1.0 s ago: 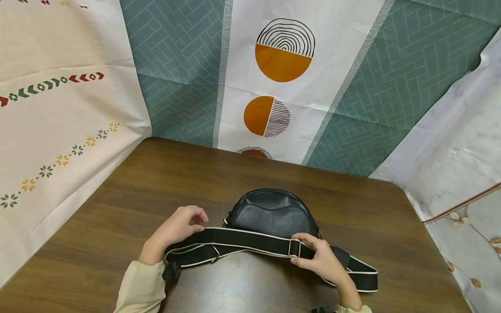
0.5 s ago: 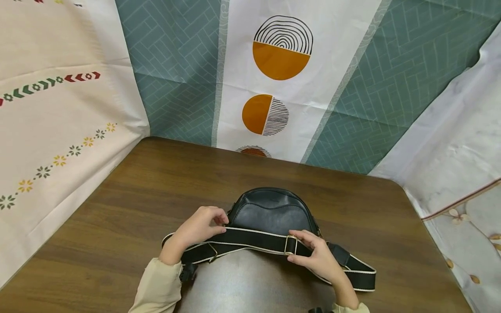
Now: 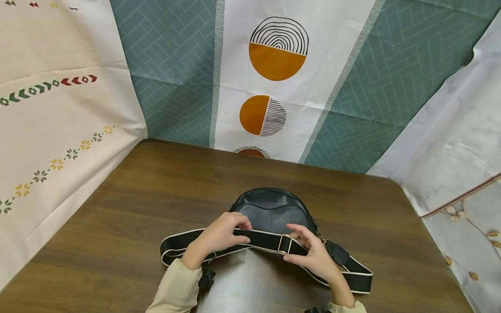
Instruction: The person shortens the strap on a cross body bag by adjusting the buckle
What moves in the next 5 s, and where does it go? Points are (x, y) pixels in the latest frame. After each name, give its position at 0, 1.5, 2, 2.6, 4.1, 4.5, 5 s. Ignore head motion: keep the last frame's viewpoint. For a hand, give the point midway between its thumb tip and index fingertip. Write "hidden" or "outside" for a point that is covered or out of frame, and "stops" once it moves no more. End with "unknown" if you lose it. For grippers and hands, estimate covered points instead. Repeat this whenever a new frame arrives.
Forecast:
left hand: (248, 238) (281, 253) (277, 254) stops
right hand: (285, 242) (287, 248) (287, 253) (284, 251) stops

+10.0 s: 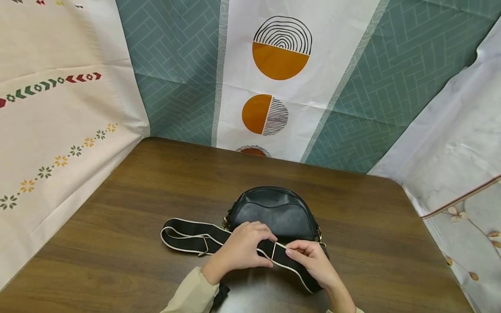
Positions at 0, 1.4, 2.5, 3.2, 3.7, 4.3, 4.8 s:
left hand: (273, 254) (282, 258) (282, 257) (284, 251) (281, 246) (272, 234) (265, 239)
right hand: (283, 253) (282, 247) (282, 251) (273, 254) (273, 250) (278, 251) (280, 252)

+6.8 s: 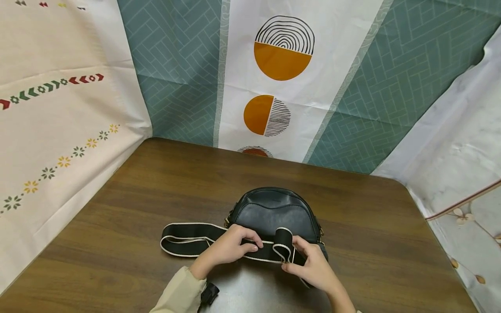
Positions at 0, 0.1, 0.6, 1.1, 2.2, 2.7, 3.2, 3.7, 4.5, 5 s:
left hand: (257, 249) (253, 248) (245, 245) (228, 242) (208, 245) (212, 246) (223, 239) (248, 243) (285, 254) (293, 261)
right hand: (281, 257) (282, 257) (285, 258) (291, 258) (296, 264) (301, 265) (299, 263) (295, 260) (298, 255) (296, 256)

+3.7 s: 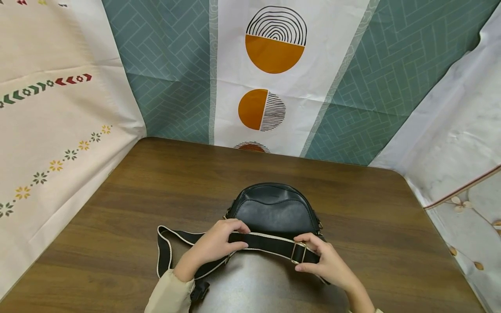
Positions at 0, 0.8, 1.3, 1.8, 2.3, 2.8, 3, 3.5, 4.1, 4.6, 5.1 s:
left hand: (246, 241) (283, 251) (291, 257) (287, 256) (287, 255) (288, 257) (288, 257) (290, 258) (287, 254) (287, 255) (292, 259)

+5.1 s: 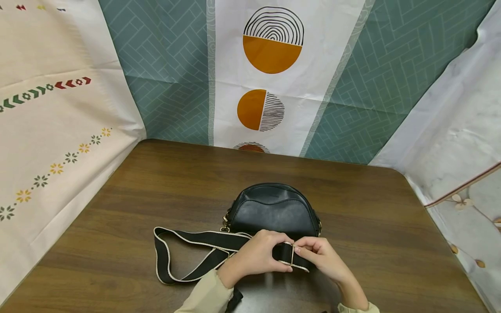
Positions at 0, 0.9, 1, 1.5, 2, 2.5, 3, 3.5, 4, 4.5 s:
left hand: (292, 259) (287, 256) (288, 257) (289, 259) (286, 255) (286, 254) (288, 257) (285, 252) (283, 253) (280, 249)
right hand: (293, 253) (297, 254) (296, 254) (291, 254) (300, 254) (296, 252) (289, 251) (301, 252) (305, 249) (301, 256)

